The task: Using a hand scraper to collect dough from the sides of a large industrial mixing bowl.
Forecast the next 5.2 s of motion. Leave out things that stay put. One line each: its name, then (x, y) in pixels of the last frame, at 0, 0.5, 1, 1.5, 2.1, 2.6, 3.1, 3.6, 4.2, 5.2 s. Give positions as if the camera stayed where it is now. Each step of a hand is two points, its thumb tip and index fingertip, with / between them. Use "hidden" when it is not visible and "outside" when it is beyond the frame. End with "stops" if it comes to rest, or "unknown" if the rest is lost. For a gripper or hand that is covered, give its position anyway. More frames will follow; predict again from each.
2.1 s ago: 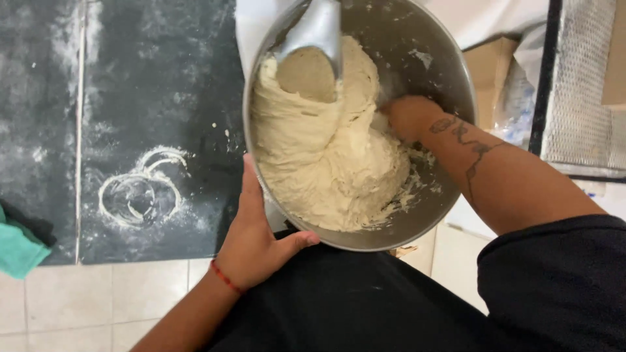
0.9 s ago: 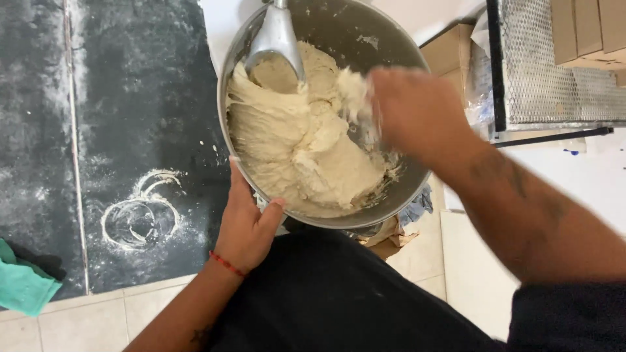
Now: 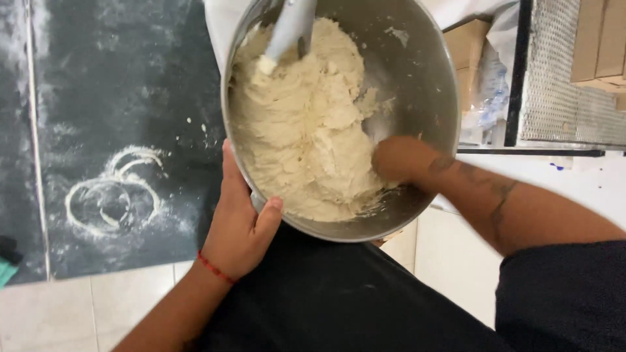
white plastic dough scraper: (383, 85) (383, 78) (354, 123) (318, 182) (374, 103) (381, 103) (390, 105) (401, 106) hidden (391, 96)
mass of pale dough: (308, 129) (315, 136) (316, 138) (307, 124) (304, 135) (318, 133) (303, 129) (317, 142) (313, 139) (318, 143)
left hand: (283, 200)/(226, 138) (288, 207)/(235, 150) (286, 195)/(240, 136) (312, 216)/(249, 150) (284, 199)/(228, 124) (288, 203)/(232, 134) (304, 226)/(246, 165) (268, 189)/(235, 120) (276, 189)/(233, 115) (285, 202)/(244, 134)
right hand: (380, 168)/(390, 172) (403, 94)/(401, 78) (377, 142)/(370, 146) (324, 188)/(327, 186) (392, 106)/(395, 106) (374, 145)/(373, 154) (322, 179)/(323, 180) (414, 107)/(414, 101) (368, 138)/(373, 140) (417, 92)/(414, 105)

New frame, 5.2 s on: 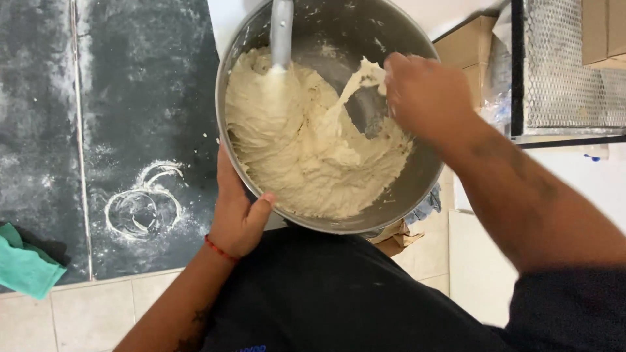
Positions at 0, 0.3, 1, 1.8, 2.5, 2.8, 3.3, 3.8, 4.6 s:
white plastic dough scraper: (370, 90) (367, 106) (370, 106) (373, 106) (312, 177) (318, 182) (363, 114) (364, 112) (367, 106)
mass of pale dough: (308, 142) (310, 142) (290, 132) (307, 140) (289, 131) (285, 142) (302, 144) (306, 140) (297, 139)
left hand: (269, 194)/(229, 138) (270, 192)/(219, 134) (289, 213)/(233, 160) (277, 200)/(218, 138) (294, 216)/(228, 159) (284, 211)/(223, 150) (263, 187)/(215, 125) (276, 199)/(221, 143) (262, 190)/(221, 128)
right hand: (393, 83)/(394, 95) (384, 101)/(393, 107) (331, 171)/(333, 171) (376, 105)/(382, 108) (321, 179)/(320, 174) (337, 182)/(335, 178) (372, 108)/(380, 108) (356, 152)/(358, 154) (380, 92)/(384, 96)

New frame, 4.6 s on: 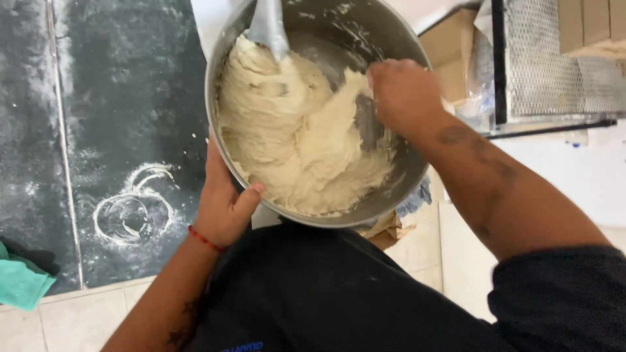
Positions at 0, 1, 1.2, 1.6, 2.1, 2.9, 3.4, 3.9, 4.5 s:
white plastic dough scraper: (362, 98) (294, 161) (336, 134) (361, 95) (361, 92) (360, 85) hidden hidden (356, 91)
mass of pale dough: (293, 132) (287, 127) (287, 130) (302, 138) (302, 134) (298, 134) (310, 135) (283, 122) (299, 136)
left hand: (263, 183)/(220, 121) (290, 204)/(227, 147) (274, 187)/(214, 123) (280, 199)/(217, 136) (281, 200)/(221, 141) (275, 186)/(215, 126) (272, 188)/(213, 131) (292, 202)/(225, 149) (255, 178)/(210, 120)
right hand: (375, 83)/(379, 87) (310, 175)/(307, 169) (349, 136)/(344, 129) (365, 105)/(371, 105) (368, 139)/(364, 138) (374, 93)/(381, 94) (364, 115)/(369, 114) (309, 185)/(310, 171) (376, 81)/(377, 87)

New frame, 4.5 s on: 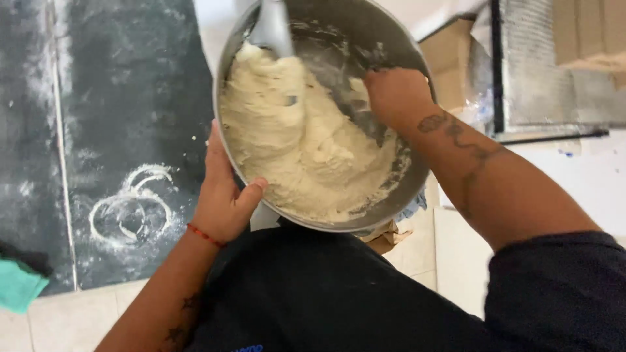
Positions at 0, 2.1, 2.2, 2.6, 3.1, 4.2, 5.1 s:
white plastic dough scraper: (360, 95) hidden hidden (314, 177) (341, 95) (365, 104) hidden
mass of pale dough: (301, 139) (302, 136) (291, 135) (283, 127) (295, 142) (303, 136) (304, 128)
left hand: (261, 181)/(216, 122) (285, 200)/(223, 146) (287, 203)/(220, 151) (292, 198)/(223, 137) (261, 168)/(214, 105) (286, 191)/(217, 123) (275, 187)/(219, 137)
right hand: (380, 86)/(380, 92) (359, 156)/(365, 159) (345, 164)/(351, 164) (334, 181)/(329, 175) (352, 99)/(355, 92) (380, 105)/(378, 96) (361, 173)/(370, 168)

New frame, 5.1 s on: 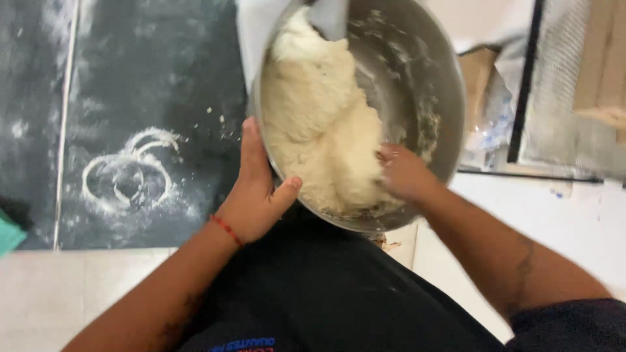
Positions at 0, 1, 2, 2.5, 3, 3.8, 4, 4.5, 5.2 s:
white plastic dough scraper: hidden (372, 116) (357, 143) hidden hidden (375, 112) (364, 123) (325, 165) (369, 100)
mass of pale dough: (323, 125) (309, 139) (318, 127) (320, 136) (306, 117) (308, 134) (319, 134) (302, 110) (313, 133)
left hand: (302, 178)/(251, 117) (305, 184)/(245, 110) (297, 179)/(250, 102) (283, 167)/(244, 109) (296, 185)/(251, 122) (287, 178)/(243, 106) (293, 179)/(245, 112) (295, 182)/(245, 115) (302, 172)/(253, 99)
right hand: (370, 181)/(381, 177) (379, 124)/(384, 125) (369, 137)/(372, 138) (400, 138)/(401, 139) (346, 168)/(348, 163) (380, 122)/(387, 116) (374, 140)/(379, 134) (332, 182)/(332, 173) (385, 98)/(390, 105)

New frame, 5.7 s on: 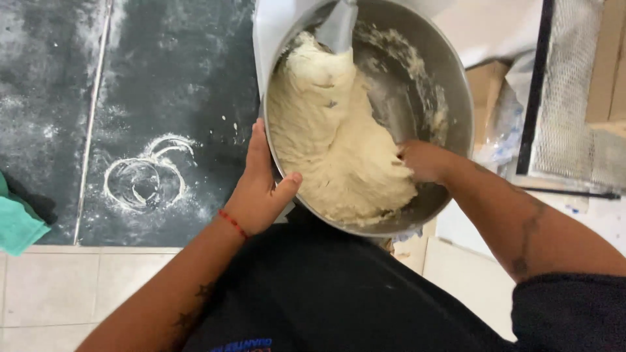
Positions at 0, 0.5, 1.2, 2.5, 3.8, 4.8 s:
white plastic dough scraper: (364, 131) (342, 162) hidden (375, 119) (377, 117) (324, 190)
mass of pale dough: (333, 139) (324, 126) (324, 140) (317, 142) (315, 139) (341, 131)
left hand: (301, 177)/(257, 120) (315, 183)/(272, 119) (303, 180)/(257, 122) (308, 179)/(269, 118) (302, 185)/(276, 134) (313, 197)/(283, 145)
right hand: (395, 171)/(405, 172) (359, 167)/(356, 163) (397, 127)/(398, 128) (388, 128)/(390, 128) (388, 119)/(390, 121) (342, 200)/(328, 182)

